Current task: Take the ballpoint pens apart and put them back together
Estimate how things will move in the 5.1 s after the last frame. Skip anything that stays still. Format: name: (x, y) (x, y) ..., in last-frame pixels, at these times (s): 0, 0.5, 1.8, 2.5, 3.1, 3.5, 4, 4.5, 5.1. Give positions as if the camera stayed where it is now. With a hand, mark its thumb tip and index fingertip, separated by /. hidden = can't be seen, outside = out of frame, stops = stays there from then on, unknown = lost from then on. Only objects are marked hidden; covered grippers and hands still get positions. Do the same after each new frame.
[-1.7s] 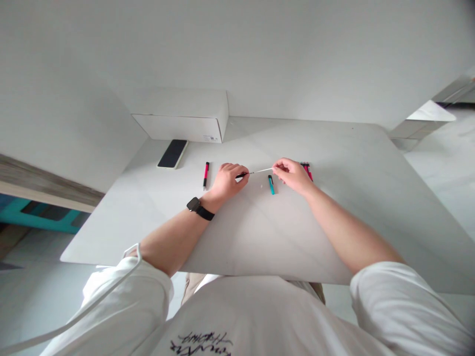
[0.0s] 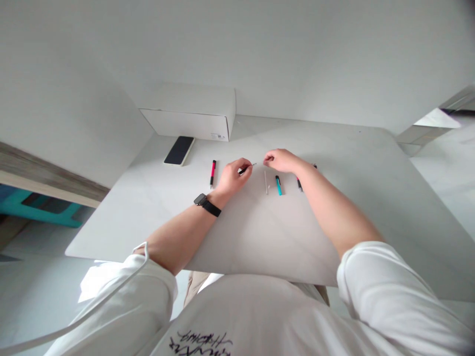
black pen grip section: (244, 169) (247, 171) (258, 164) (256, 162) (257, 163) (257, 160) (266, 153) (260, 162) (257, 171)
small metal spring: (254, 164) (257, 165) (258, 179) stops
left hand: (250, 168)/(252, 169) (252, 170)/(254, 170) (254, 171)/(252, 160) (247, 164)/(249, 168) (249, 165)/(251, 167) (249, 162)/(249, 165) (246, 169)/(246, 170) (235, 177)/(239, 178) (237, 182)/(240, 175)
right hand: (264, 164)/(264, 165) (259, 163)/(259, 164) (263, 163)/(264, 169) (259, 165)/(261, 162) (261, 161)/(262, 166) (261, 164)/(261, 162) (270, 156)/(269, 153) (265, 163)/(263, 160) (260, 171)/(257, 170)

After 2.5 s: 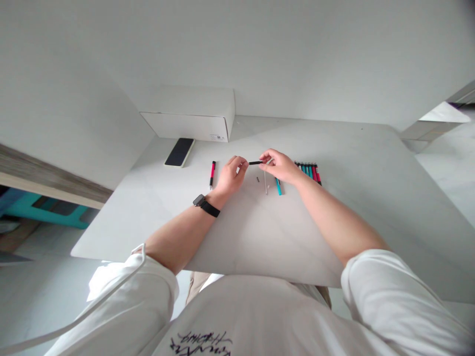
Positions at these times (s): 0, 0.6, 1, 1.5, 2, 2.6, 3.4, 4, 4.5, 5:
black pen grip section: (255, 162) (256, 163) (256, 160) (265, 153) (259, 162) (256, 171) (246, 178) stops
silver pen tip cone: (247, 163) (249, 164) (248, 161) hidden hidden hidden (238, 177) stops
left hand: (246, 164)/(248, 168) (248, 165)/(250, 167) (248, 162)/(248, 165) (246, 169)/(246, 170) (235, 177)/(238, 178) (236, 182)/(240, 176) (233, 168)/(235, 166) (269, 183)/(259, 192) (278, 221)/(266, 224) (269, 212)/(261, 212)
right hand: (258, 165)/(261, 162) (260, 161)/(261, 166) (260, 164)/(260, 162) (269, 155)/(268, 153) (264, 163)/(262, 160) (259, 171)/(257, 170) (253, 171)/(245, 172) (275, 195)/(269, 192) (274, 213)/(271, 212) (273, 212)/(270, 213)

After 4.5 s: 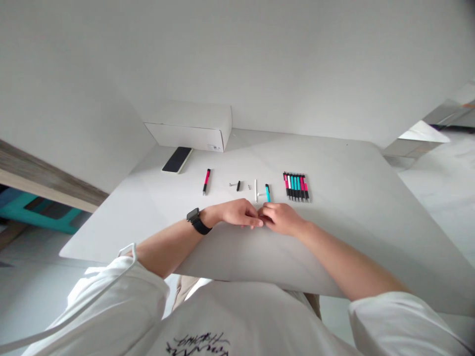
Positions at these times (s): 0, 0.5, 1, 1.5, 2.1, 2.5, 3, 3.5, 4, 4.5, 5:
black pen grip section: (238, 186) (238, 186) (238, 186) (238, 180) (254, 182) (254, 183) stops
silver pen tip cone: (231, 185) (231, 185) hidden hidden (247, 182) (248, 183) (247, 183) (248, 183) (248, 183) (248, 183) (245, 186)
left hand: (263, 226)/(253, 230) (256, 217)/(249, 218) (230, 186)/(230, 186) (231, 172)/(230, 169) (248, 181)/(247, 181) (249, 184)/(247, 184) (248, 183)/(247, 188) (249, 184)/(247, 185) (249, 184)/(247, 185) (249, 184)/(248, 185) (248, 189)/(250, 183)
right hand: (263, 219)/(260, 219) (261, 219)/(259, 220) (253, 190)/(247, 188) (244, 178)/(241, 178) (260, 186)/(257, 184) stops

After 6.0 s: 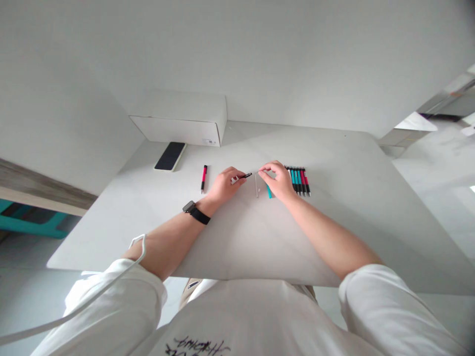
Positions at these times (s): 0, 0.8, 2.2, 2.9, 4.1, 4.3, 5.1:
black pen grip section: (246, 176) (247, 176) (240, 167) (247, 174) (249, 176) (244, 170) (249, 185)
white ink refill: (257, 186) (257, 186) (256, 180) (273, 164) (260, 171) (251, 162) (261, 185)
left hand: (245, 179)/(246, 178) (246, 180)/(247, 178) (240, 172)/(240, 170) (245, 179)/(246, 176) (248, 181)/(249, 179) (244, 176)/(245, 174) (247, 188)/(251, 186)
right hand: (261, 172)/(260, 171) (261, 173)/(257, 172) (262, 177)/(258, 179) (271, 166)/(271, 164) (257, 180)/(258, 176) (259, 188)/(258, 185) (273, 171)/(271, 171)

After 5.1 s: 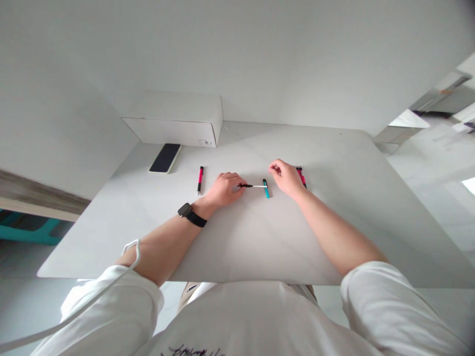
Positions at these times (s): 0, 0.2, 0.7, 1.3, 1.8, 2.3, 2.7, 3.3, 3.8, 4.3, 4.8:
teal pen barrel with black clip: (266, 189) (266, 189) (266, 189) (251, 188) (249, 176) (249, 175) (249, 173) (269, 166) (270, 169) (266, 174) (262, 180)
black pen grip section: (246, 186) (249, 198) (249, 198) (249, 198) (249, 198) (249, 198) (249, 198) (249, 198) (238, 173) (240, 175) (244, 180)
white ink refill: (258, 186) (261, 203) (262, 202) (262, 202) (262, 202) (262, 202) (262, 202) (261, 202) (251, 170) (251, 173) hidden
left hand: (244, 189)/(248, 187) (246, 199)/(251, 198) (246, 189)/(249, 188) (242, 187)/(244, 184) (238, 178)/(240, 176) (239, 178)/(241, 175) (241, 176)/(241, 174) (249, 201)/(252, 192) (238, 176)/(239, 175) (239, 178)/(240, 176) (244, 183)/(245, 180)
right hand: (270, 171)/(268, 171) (270, 177)/(265, 176) (270, 189)/(270, 188) (255, 185)/(254, 183) (262, 174)/(261, 171) (260, 174)/(262, 173) (261, 174)/(260, 167) (270, 166)/(270, 166) (267, 171)/(266, 168) (266, 176)/(262, 172) (259, 183)/(255, 180)

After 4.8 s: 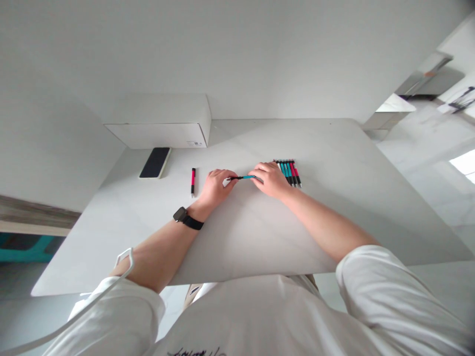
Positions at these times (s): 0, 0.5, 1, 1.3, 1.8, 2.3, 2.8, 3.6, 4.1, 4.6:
teal pen barrel with black clip: (252, 177) (251, 179) (250, 179) (251, 178) (250, 178) (250, 179) (249, 179) (250, 180) (249, 172) (259, 171)
black pen grip section: (237, 178) (238, 179) (237, 179) (239, 178) (239, 178) (239, 179) (239, 179) (239, 181) (235, 174) (261, 185)
right hand: (253, 179)/(249, 177) (252, 179)/(248, 178) (251, 181)/(248, 180) (251, 180)/(249, 178) (252, 180)/(249, 178) (251, 181)/(248, 179) (252, 181)/(248, 179) (251, 181)/(248, 179) (252, 175)/(251, 170) (259, 165)/(258, 156)

